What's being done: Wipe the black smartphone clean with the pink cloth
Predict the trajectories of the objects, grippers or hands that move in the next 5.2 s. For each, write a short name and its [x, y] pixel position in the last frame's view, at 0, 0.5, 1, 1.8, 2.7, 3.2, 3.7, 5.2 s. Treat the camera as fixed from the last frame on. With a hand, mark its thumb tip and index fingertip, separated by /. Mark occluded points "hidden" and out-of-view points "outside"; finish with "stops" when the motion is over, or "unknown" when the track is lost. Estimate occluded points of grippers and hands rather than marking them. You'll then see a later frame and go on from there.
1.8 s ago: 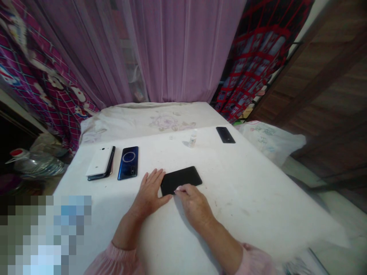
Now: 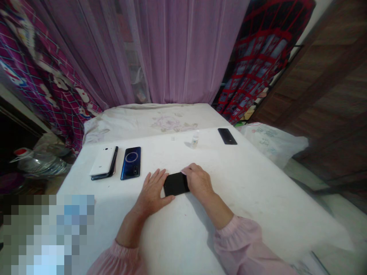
black smartphone: [182, 183] [178, 183] [183, 182] [184, 183] [186, 183] [186, 183] [187, 183] [187, 172]
small pink cloth: [184, 172] [176, 175] [197, 171] [197, 169] [199, 171] [198, 171] [201, 181] [196, 169]
left hand: [171, 195]/[169, 174] [171, 195]/[169, 175] [170, 195]/[169, 175] [170, 196]/[169, 175] [174, 195]/[172, 171] [180, 196]/[177, 171] [180, 194]/[178, 172] [183, 180]/[185, 169]
right hand: [186, 173]/[181, 173] [178, 176]/[174, 176] [199, 170]/[195, 172] [199, 169]/[194, 170] [202, 172]/[195, 170] [200, 171]/[194, 169] [204, 180]/[198, 179] [198, 170]/[193, 170]

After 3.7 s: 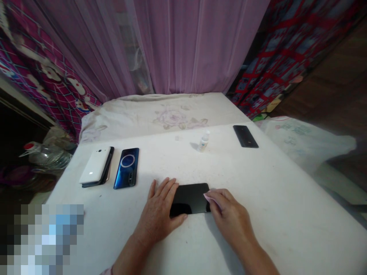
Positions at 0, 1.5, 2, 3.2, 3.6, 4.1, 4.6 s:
black smartphone: [190, 199] [191, 184] stops
small pink cloth: [209, 198] [203, 181] [199, 171] [203, 174] [206, 183] [204, 179] [204, 177]
left hand: [181, 212]/[180, 184] [186, 194]/[189, 181] [185, 195]/[188, 181] stops
right hand: [213, 199]/[204, 195] [206, 181]/[199, 181] [202, 171]/[193, 171] [205, 175]/[198, 178] [211, 186]/[203, 191] [209, 182]/[200, 185] [206, 178]/[198, 181]

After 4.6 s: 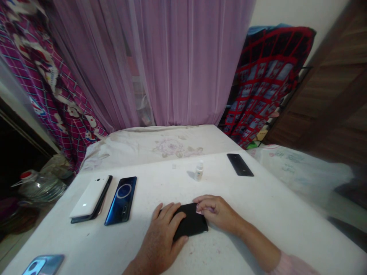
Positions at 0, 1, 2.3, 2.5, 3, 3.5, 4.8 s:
right hand: [204, 211]/[196, 215] [202, 209]/[194, 211] [201, 214]/[195, 218] [198, 208]/[192, 210] [201, 217]/[198, 224] [200, 209]/[194, 212] [200, 208]/[194, 211]

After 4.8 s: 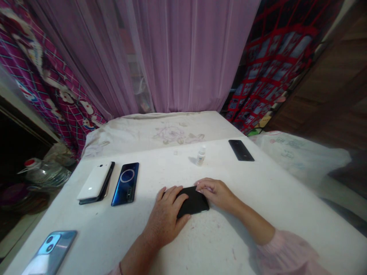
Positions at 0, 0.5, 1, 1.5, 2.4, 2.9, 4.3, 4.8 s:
right hand: [201, 190]/[196, 192] [205, 197]/[200, 202] [204, 197]/[200, 201] [205, 197]/[198, 194] [199, 196]/[196, 196] [199, 193]/[197, 195] [198, 189]/[196, 191] [198, 192]/[196, 192]

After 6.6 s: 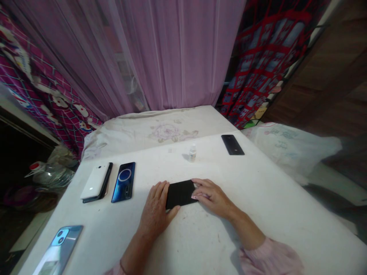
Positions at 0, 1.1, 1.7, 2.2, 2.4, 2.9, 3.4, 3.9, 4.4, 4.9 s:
small pink cloth: [198, 196] [205, 181] [198, 180] [193, 182] [193, 188] [191, 183] [187, 180] [186, 181] [183, 175] [187, 189]
left hand: [176, 204]/[171, 183] [172, 207]/[165, 186] [182, 219]/[168, 199] [187, 224]/[173, 198] [186, 224]/[173, 198] [182, 221]/[174, 199] [179, 220]/[176, 199] [177, 217]/[177, 198] [176, 217]/[181, 201] [175, 217]/[181, 201]
right hand: [196, 194]/[192, 198] [202, 180]/[200, 177] [196, 180]/[192, 179] [191, 182]/[188, 182] [191, 185]/[187, 184] [189, 182]/[186, 180] [185, 178]/[182, 176] [184, 181]/[180, 181] [182, 174]/[178, 174] [186, 186]/[182, 186]

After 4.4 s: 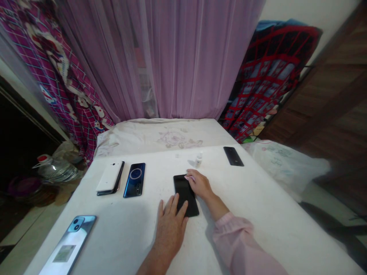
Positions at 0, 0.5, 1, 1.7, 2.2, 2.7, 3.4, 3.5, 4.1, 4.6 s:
small pink cloth: [189, 178] [194, 190] [190, 175] [192, 186] [192, 185] [193, 185] [197, 203] [197, 205] [191, 176] [190, 182]
left hand: [182, 215]/[188, 201] [181, 215]/[187, 201] [182, 214]/[187, 201] [180, 216]/[187, 201] [181, 215]/[187, 201] [180, 215]/[187, 202] [181, 215]/[187, 201] [181, 215]/[187, 201] [181, 215]/[187, 201] [182, 215]/[177, 198]
right hand: [188, 177]/[185, 177] [192, 188]/[189, 188] [188, 174]/[186, 175] [190, 184]/[188, 185] [191, 183]/[188, 184] [191, 183]/[188, 184] [196, 201]/[192, 201] [196, 203]/[192, 203] [190, 175]/[188, 175] [190, 183]/[186, 182]

